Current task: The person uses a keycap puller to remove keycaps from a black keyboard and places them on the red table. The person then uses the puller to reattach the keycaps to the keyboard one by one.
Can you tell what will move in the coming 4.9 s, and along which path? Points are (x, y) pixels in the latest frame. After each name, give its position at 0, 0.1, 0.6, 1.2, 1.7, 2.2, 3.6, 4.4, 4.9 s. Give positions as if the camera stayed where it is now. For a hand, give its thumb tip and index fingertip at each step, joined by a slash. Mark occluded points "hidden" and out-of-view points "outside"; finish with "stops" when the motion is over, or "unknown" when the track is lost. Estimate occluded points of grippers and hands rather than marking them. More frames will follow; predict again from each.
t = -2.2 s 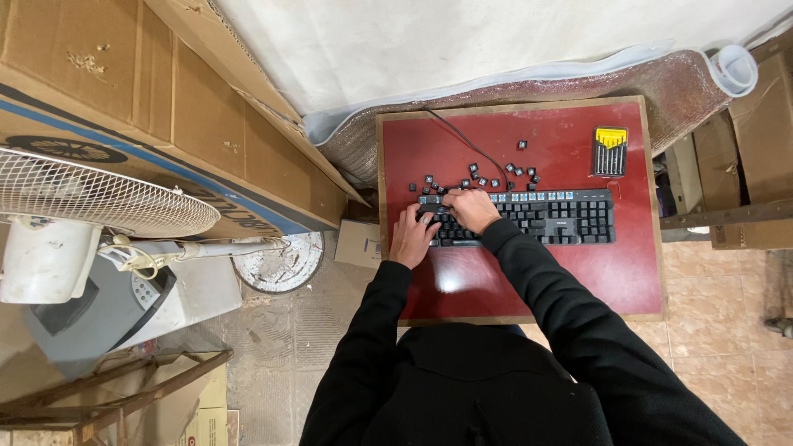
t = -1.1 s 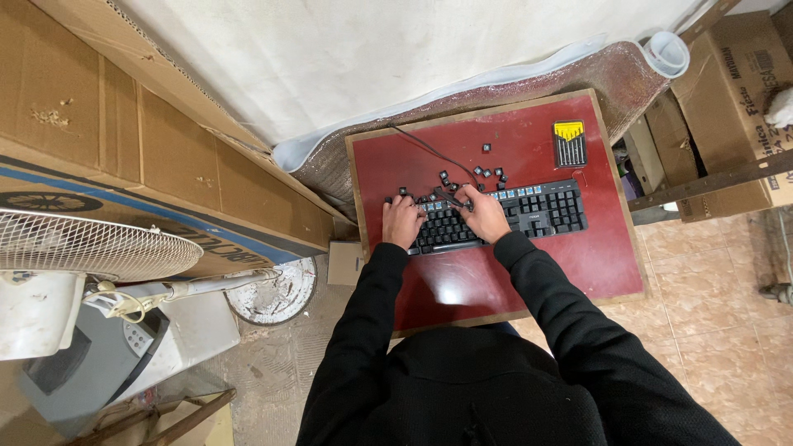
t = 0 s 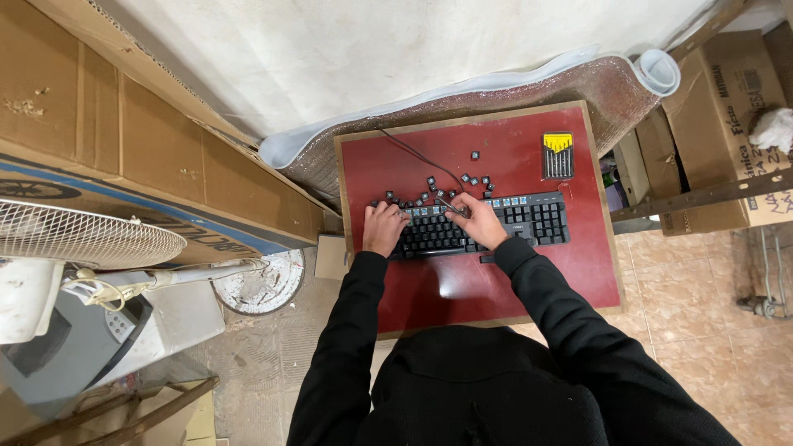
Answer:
black-handled keycap puller: (451, 206) (441, 207) (406, 209) (396, 208) (392, 212) (395, 213) (394, 213) (429, 181) (430, 202)
left hand: (412, 217)/(400, 224) (409, 214)/(403, 218) (402, 219)/(396, 213) (393, 217)/(394, 214) (390, 231)/(394, 224) (402, 228)/(401, 224) (396, 229)/(397, 229) (402, 221)/(403, 216) (408, 241)/(394, 216)
right hand: (450, 213)/(451, 206) (439, 215)/(443, 210) (402, 216)/(401, 207) (406, 214)/(403, 203) (410, 218)/(407, 212) (410, 219)/(410, 209) (410, 217)/(410, 214) (428, 199)/(433, 200) (416, 213)/(419, 207)

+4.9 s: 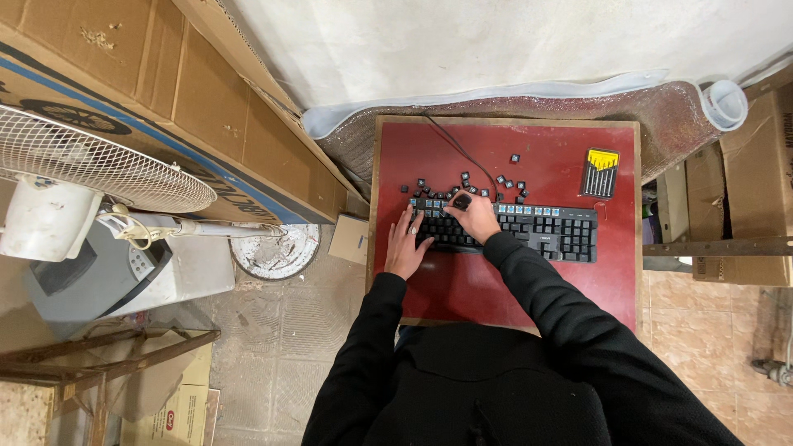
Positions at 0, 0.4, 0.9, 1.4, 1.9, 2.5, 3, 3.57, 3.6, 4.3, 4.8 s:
black-handled keycap puller: (461, 201) (456, 206) (454, 203) (476, 182) (481, 182) (464, 177) (469, 180) (462, 202) (462, 203) (466, 194) (465, 202)
left hand: (432, 236)/(423, 209) (432, 239)/(422, 210) (442, 248)/(419, 209) (444, 217)/(433, 191) (454, 188)/(456, 183) (447, 184)/(443, 184) (451, 197)/(443, 189) (452, 232)/(448, 210) (452, 233)/(448, 209) (456, 242)/(448, 206) (456, 244)/(448, 207)
right hand: (445, 210)/(448, 204) (440, 211)/(448, 213) (443, 208)/(451, 212) (449, 188)/(450, 192) (459, 181)/(457, 183) (451, 175)/(450, 180) (457, 180)/(460, 187) (452, 203)/(460, 208) (452, 202)/(460, 207) (456, 199)/(467, 211) (453, 206)/(465, 211)

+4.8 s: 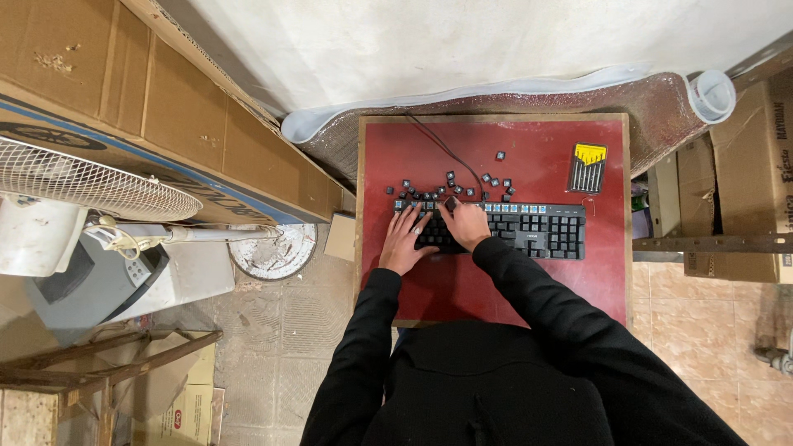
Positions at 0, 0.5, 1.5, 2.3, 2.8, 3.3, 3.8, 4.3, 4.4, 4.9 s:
black-handled keycap puller: (450, 204) (459, 188) (460, 177) (479, 197) (460, 205) (455, 208) (450, 219) (452, 214) stops
black keycap: hidden (436, 202) (437, 187) (432, 186) hidden hidden hidden hidden hidden hidden
left hand: (441, 248)/(432, 210) (439, 228)/(428, 198) (445, 183)/(436, 186) (433, 190)/(433, 188) (435, 228)/(437, 210) (435, 233)/(435, 212) (437, 239)/(434, 214) stops
right hand: (437, 208)/(450, 213) (438, 188)/(450, 209) (446, 175)/(448, 185) (464, 198)/(462, 202) (451, 208)/(454, 206) (447, 212)/(453, 210) (446, 223)/(451, 219) (445, 217)/(451, 214) (445, 217)/(449, 214) (444, 208)/(449, 209)

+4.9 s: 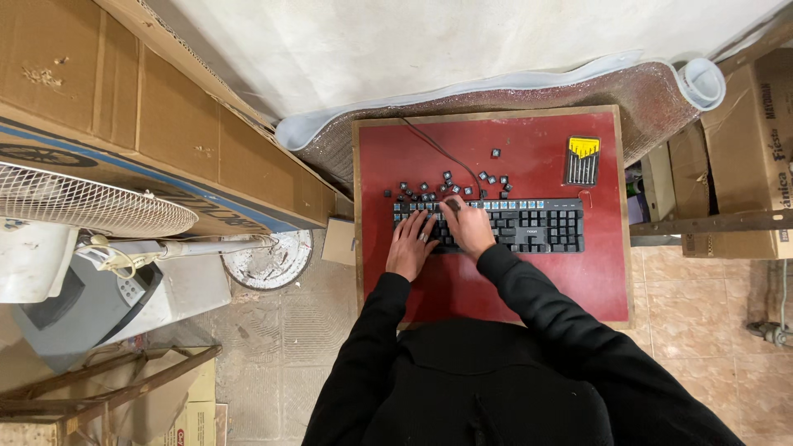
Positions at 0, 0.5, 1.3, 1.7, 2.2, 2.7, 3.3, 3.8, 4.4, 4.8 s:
black-handled keycap puller: (452, 206) (477, 187) (485, 178) (487, 177) (473, 194) (470, 193) (466, 200) (473, 200) (464, 204) (468, 183)
black keycap: hidden (442, 201) (443, 193) (428, 193) (415, 190) hidden hidden hidden hidden hidden
left hand: (439, 239)/(436, 212) (435, 204)/(435, 189) (438, 193)/(444, 190) (442, 190)/(440, 187) (423, 189)/(422, 175) (442, 226)/(440, 209) (443, 231)/(439, 207) (444, 233)/(439, 207) (446, 237)/(440, 207) (449, 230)/(440, 200)
right hand: (442, 204)/(447, 204) (450, 188)/(447, 195) (463, 178)/(456, 189) (464, 177)/(458, 188) (460, 197)/(460, 200) (457, 199)/(466, 204) (453, 201)/(468, 209) (456, 202)/(474, 218) (452, 207)/(462, 208) (448, 188)/(457, 200)

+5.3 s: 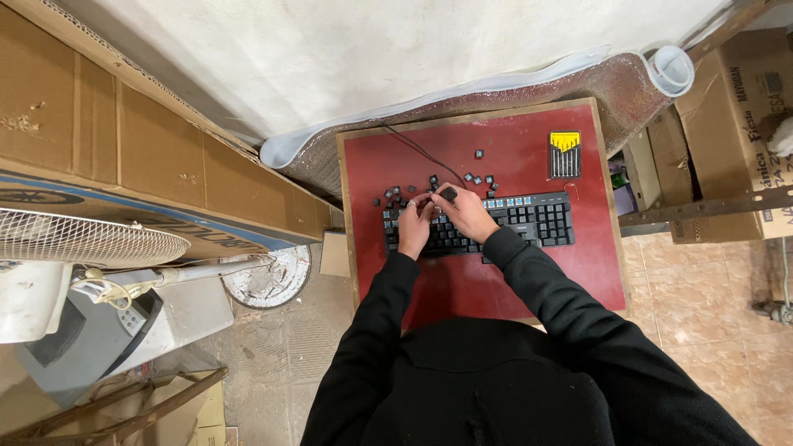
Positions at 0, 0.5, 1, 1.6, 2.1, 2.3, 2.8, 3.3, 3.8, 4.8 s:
black-handled keycap puller: (447, 195) (446, 181) (479, 185) (461, 213) (466, 204) (463, 204) (456, 217) (451, 219) (466, 202) (485, 193)
black keycap: hidden hidden hidden hidden hidden hidden hidden hidden (450, 217) (427, 208)
left hand: (430, 201)/(432, 194) (425, 197)/(421, 188) (423, 198)/(419, 203) (443, 237)/(442, 221) (445, 243)/(441, 220) (444, 243)/(440, 220) (444, 244)/(440, 221) (443, 244)/(440, 221) (444, 240)/(440, 217) (425, 206)/(427, 201)
right hand: (431, 196)/(433, 199) (436, 184)/(440, 201) (461, 189)/(463, 200) (451, 214)/(452, 211) (452, 209)/(469, 219) (449, 208)/(469, 220) (448, 217)/(460, 216) (445, 218)/(458, 220) (446, 203)/(460, 225) (466, 189)/(454, 198)

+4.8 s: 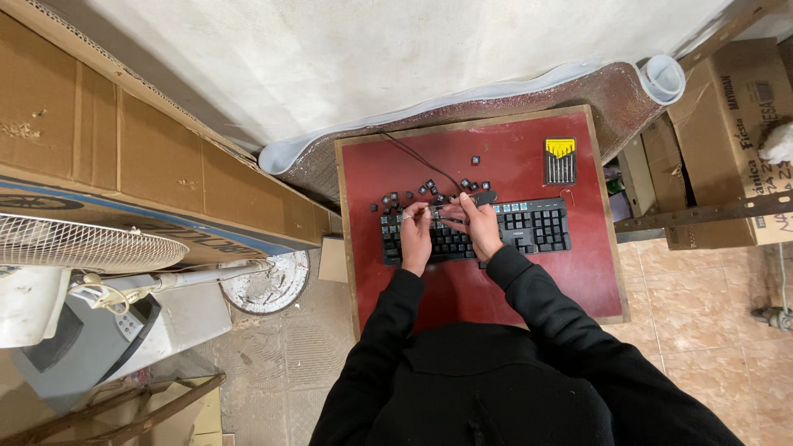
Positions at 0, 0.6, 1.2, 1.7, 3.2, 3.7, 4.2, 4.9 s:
black-handled keycap puller: (482, 198) (433, 202) (434, 209) (434, 216) (437, 219) stops
left hand: (423, 211)/(424, 205) (431, 213)/(433, 209) (439, 219)/(443, 218) (440, 223)/(446, 222) (417, 236)/(420, 228) (428, 239)/(435, 230) (433, 239)/(436, 238) (436, 236)/(429, 242)
right hand: (463, 194)/(451, 203) (437, 218)/(447, 209) (444, 220)/(441, 210) (447, 226)/(446, 214) stops

